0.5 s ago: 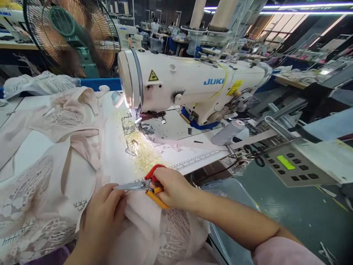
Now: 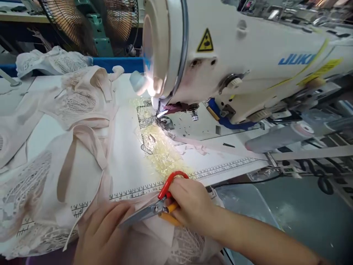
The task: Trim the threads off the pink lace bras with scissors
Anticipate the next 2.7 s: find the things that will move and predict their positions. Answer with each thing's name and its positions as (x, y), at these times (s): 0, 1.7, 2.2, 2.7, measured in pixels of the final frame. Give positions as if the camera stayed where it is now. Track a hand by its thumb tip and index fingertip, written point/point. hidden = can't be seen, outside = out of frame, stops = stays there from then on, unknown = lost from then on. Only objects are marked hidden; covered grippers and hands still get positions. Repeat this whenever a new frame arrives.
scissors with red and orange handles: (159, 207) (174, 226) (168, 229) (164, 217)
pink lace bra: (157, 239) (150, 221) (147, 221) (169, 241)
left hand: (121, 221)/(133, 211) (127, 225)/(136, 206) (124, 223)/(134, 205) (125, 216)/(133, 202)
right hand: (172, 194)/(172, 203) (176, 211)/(165, 200) (173, 212)/(164, 202) (174, 215)/(174, 210)

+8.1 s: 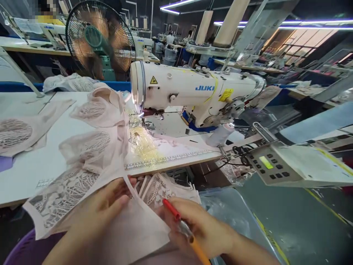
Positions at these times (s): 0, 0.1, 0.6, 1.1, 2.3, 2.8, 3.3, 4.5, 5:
scissors with red and orange handles: (185, 230) (189, 230) (179, 222) (176, 204) (150, 191) (162, 198) (160, 201) (179, 195) (178, 195)
pink lace bra: (138, 232) (140, 233) (137, 234) (131, 233) (138, 223) (144, 224) stops
right hand: (177, 238)/(179, 231) (177, 242)/(181, 234) (172, 231)/(183, 225) (167, 233)/(170, 221) (143, 234)/(154, 203) (148, 216)/(157, 200) (158, 227)/(175, 212) (163, 202)/(166, 200) (158, 202)/(164, 200)

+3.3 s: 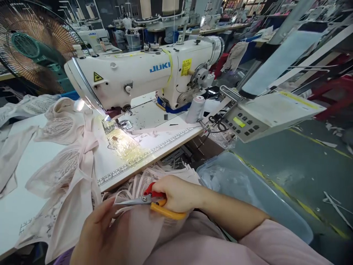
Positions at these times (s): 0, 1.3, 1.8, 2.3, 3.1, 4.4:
scissors with red and orange handles: (148, 199) (164, 186) (162, 188) (152, 192) (155, 193) (164, 193)
pink lace bra: (141, 228) (139, 228) (137, 229) (140, 225) (144, 219) (145, 220)
left hand: (124, 213)/(109, 200) (121, 206)/(121, 200) (116, 210)/(116, 211) (123, 210)/(123, 196) (138, 195)/(136, 197) (132, 193)/(134, 201)
right hand: (151, 225)/(164, 204) (150, 200)/(154, 195) (144, 202)/(152, 196) (140, 206)/(154, 196) (144, 212)/(158, 199) (163, 214)/(176, 199)

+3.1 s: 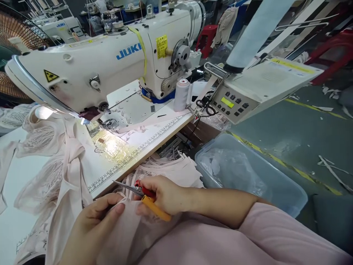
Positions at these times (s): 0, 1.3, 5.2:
scissors with red and orange handles: (143, 195) (155, 192) (162, 229)
right hand: (132, 217)/(148, 201) (155, 213)/(168, 195) outside/(167, 234)

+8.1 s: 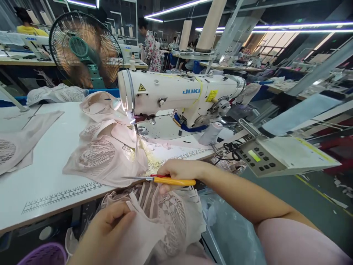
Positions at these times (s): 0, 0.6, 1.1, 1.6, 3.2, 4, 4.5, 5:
scissors with red and orange handles: (156, 179) (174, 204) (155, 191) (153, 185) (166, 205) (159, 211) (156, 215) (173, 219)
pink lace bra: (154, 228) (147, 230) (150, 238) (150, 233) (144, 234) (144, 234) (144, 246) (149, 246)
left hand: (137, 210)/(132, 229) (132, 205)/(119, 181) (137, 218)/(138, 219) (127, 212)/(124, 204) (128, 214)/(131, 196) (143, 203)/(138, 208) (142, 211)/(134, 210) (145, 217)/(138, 217)
right hand: (159, 203)/(167, 190) (158, 211)/(168, 205) (158, 228)/(161, 212) (155, 213)/(151, 199) (153, 216)/(169, 210) (152, 225)/(161, 218) (152, 230)/(159, 222) (164, 235)/(176, 227)

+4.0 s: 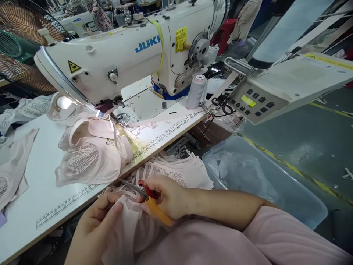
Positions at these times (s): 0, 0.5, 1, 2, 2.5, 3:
scissors with red and orange handles: (147, 197) (141, 204) (153, 206) (173, 188) (173, 189) (176, 187)
pink lace bra: (132, 225) (129, 238) (131, 240) (148, 208) (146, 212) hidden
left hand: (123, 199)/(124, 203) (118, 210)/(115, 208) (123, 214)/(123, 212) (146, 186)/(145, 196) (143, 188)/(141, 199) unknown
right hand: (143, 212)/(149, 203) (140, 218)/(144, 210) (145, 225)/(157, 213) (183, 220)/(186, 191) (179, 214)/(187, 192) (177, 205)/(189, 189)

